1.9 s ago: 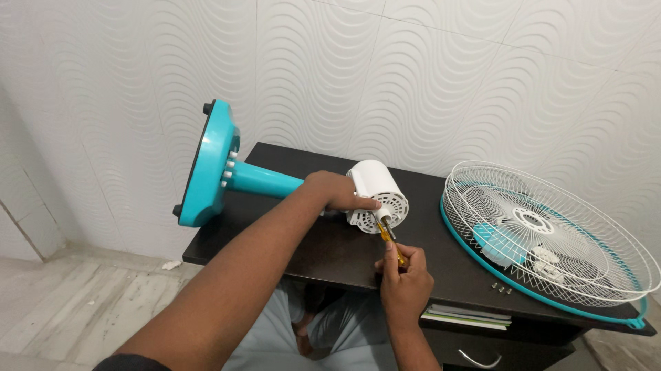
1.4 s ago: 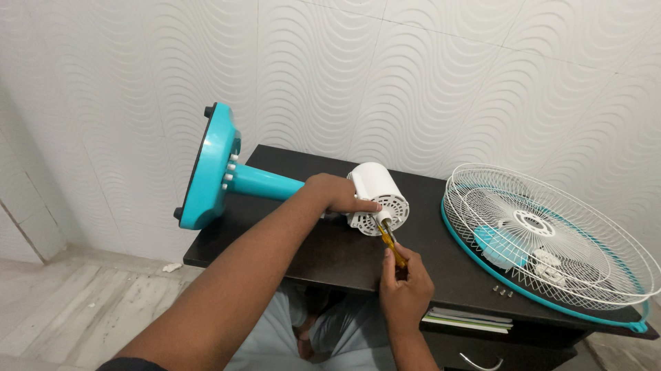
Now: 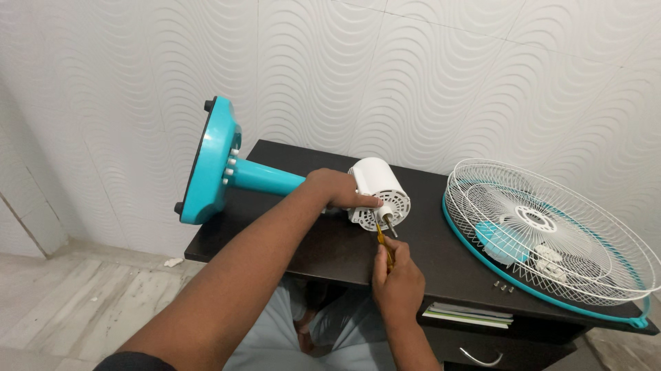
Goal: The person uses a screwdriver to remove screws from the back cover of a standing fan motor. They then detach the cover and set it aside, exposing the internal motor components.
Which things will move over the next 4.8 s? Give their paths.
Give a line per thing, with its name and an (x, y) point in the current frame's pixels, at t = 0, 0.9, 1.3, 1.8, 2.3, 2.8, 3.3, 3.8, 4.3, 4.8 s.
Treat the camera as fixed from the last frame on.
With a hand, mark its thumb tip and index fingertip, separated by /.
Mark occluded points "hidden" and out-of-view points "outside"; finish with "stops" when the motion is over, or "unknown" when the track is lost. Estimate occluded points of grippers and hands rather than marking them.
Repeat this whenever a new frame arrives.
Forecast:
right hand: (382, 248)/(388, 243) (379, 250)/(384, 239) (380, 246)/(392, 234) (379, 249)/(386, 235) (380, 239)/(389, 232) (388, 224)/(394, 235) (376, 229)/(385, 228) (382, 233)/(387, 233) stops

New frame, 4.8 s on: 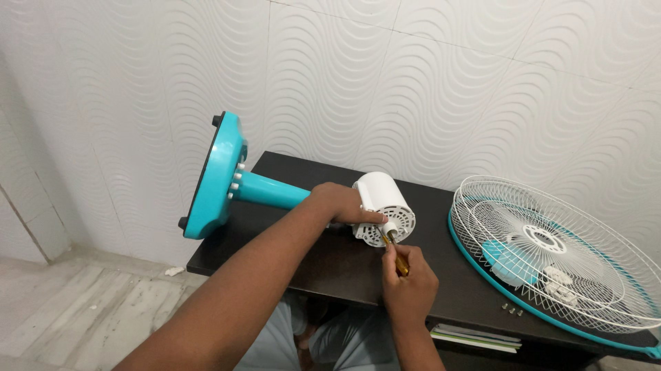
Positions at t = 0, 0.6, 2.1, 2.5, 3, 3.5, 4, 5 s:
yellow-handled screwdriver: (396, 255) (394, 254) (407, 218) (400, 218) (398, 214) stops
right hand: (390, 247)/(396, 252) (386, 247)/(392, 247) (378, 236)/(390, 228) (375, 234)/(386, 227) stops

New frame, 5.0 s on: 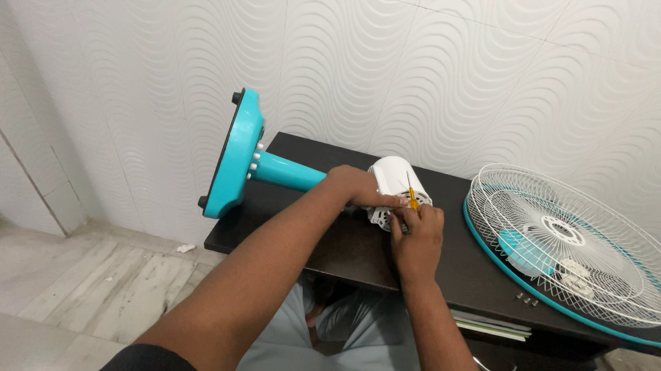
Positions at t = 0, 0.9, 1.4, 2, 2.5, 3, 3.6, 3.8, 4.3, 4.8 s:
yellow-handled screwdriver: (413, 199) (415, 199) (415, 200) (416, 200) (437, 207) (452, 218) (459, 228) (471, 243) (497, 269) (588, 327)
right hand: (390, 218)/(398, 211) (390, 217)/(398, 213) (391, 219)/(397, 213) (391, 220)/(399, 214) (411, 218)/(416, 221) (428, 224)/(429, 219) (434, 227)/(434, 224) (443, 241)/(445, 237) (469, 269)/(473, 262) (550, 313)/(557, 310)

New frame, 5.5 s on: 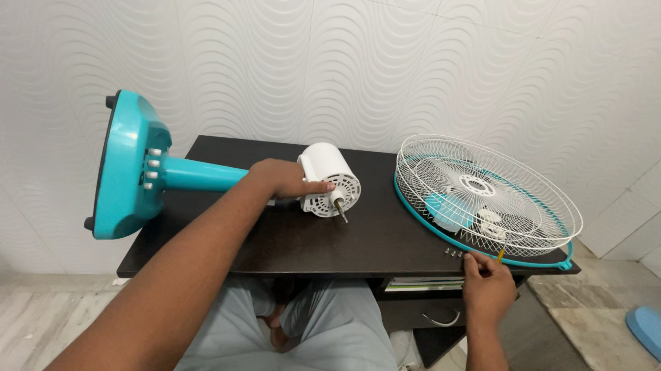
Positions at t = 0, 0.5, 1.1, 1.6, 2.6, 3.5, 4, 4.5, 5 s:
yellow-handled screwdriver: (500, 257) (501, 255) (509, 269) (404, 217) (361, 204) (375, 201) (378, 196) (376, 202) (373, 205)
teal fan body with white motor: (210, 177) (211, 179) (211, 178) (208, 175) (218, 163) (243, 167) (237, 167) stops
left hand: (334, 193)/(304, 187) (333, 193)/(303, 186) (333, 192)/(305, 183) (329, 195)/(308, 183) (304, 181)/(289, 171) unknown
right hand: (469, 257)/(475, 254) (469, 255)/(475, 252) (474, 265)/(479, 263) (363, 231)/(385, 211) (324, 213)/(367, 181) (329, 210)/(375, 183) (340, 198)/(366, 185) (330, 218)/(365, 187) (332, 220)/(362, 189)

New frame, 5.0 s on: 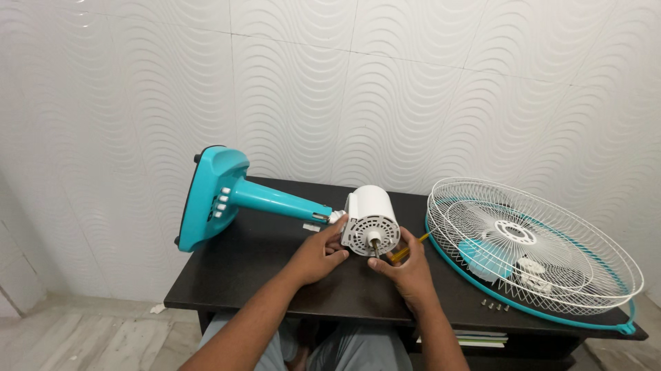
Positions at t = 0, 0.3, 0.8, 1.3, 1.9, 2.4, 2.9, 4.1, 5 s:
yellow-handled screwdriver: (411, 246) (411, 249) (410, 251) (408, 249) (415, 244) (410, 244) (418, 231) (424, 248) (431, 242)
teal fan body with white motor: (279, 203) (281, 201) (283, 198) (291, 193) (288, 193) (293, 192) (291, 192) (285, 192) (286, 189)
left hand: (346, 256)/(343, 214) (347, 260)/(347, 216) (347, 256)/(350, 223) (349, 260)/(349, 221) (368, 276)/(346, 221) (370, 272)/(346, 220) (369, 276)/(347, 225) (367, 270)/(343, 220) (359, 265)/(340, 220)
right hand: (369, 260)/(399, 229) (372, 256)/(400, 233) (371, 256)/(400, 235) (365, 259)/(401, 240) (379, 241)/(399, 234) (380, 241)/(398, 237) (378, 243)/(394, 229) (412, 236)/(428, 228) (433, 233)/(414, 236)

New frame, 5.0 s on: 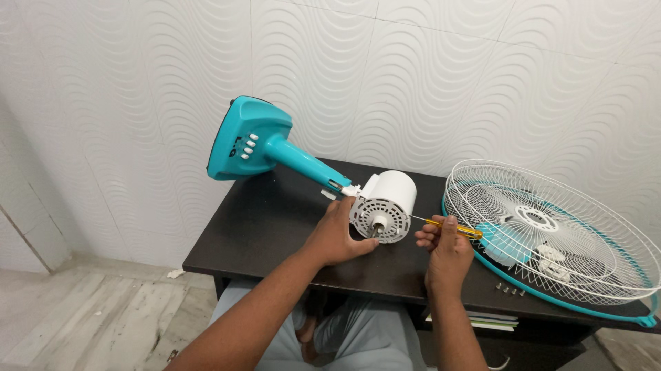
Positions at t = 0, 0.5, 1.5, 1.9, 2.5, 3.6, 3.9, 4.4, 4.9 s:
yellow-handled screwdriver: (450, 227) (450, 227) (446, 219) (415, 249) (398, 254) (433, 221) (430, 221) (431, 225) (429, 218)
left hand: (375, 245)/(358, 199) (377, 246)/(358, 199) (378, 249)/(358, 198) (379, 250)/(360, 199) (380, 251)/(357, 197) (381, 254)/(362, 198) (381, 251)/(359, 195) (365, 221)/(359, 202) (367, 217)/(353, 212)
right hand: (453, 218)/(433, 220) (453, 217)/(432, 220) (436, 210)/(426, 213) (403, 233)/(413, 224) (383, 247)/(415, 223) (394, 225)/(414, 218) (395, 226)/(412, 220) (403, 225)/(406, 228) (402, 223)/(406, 227)

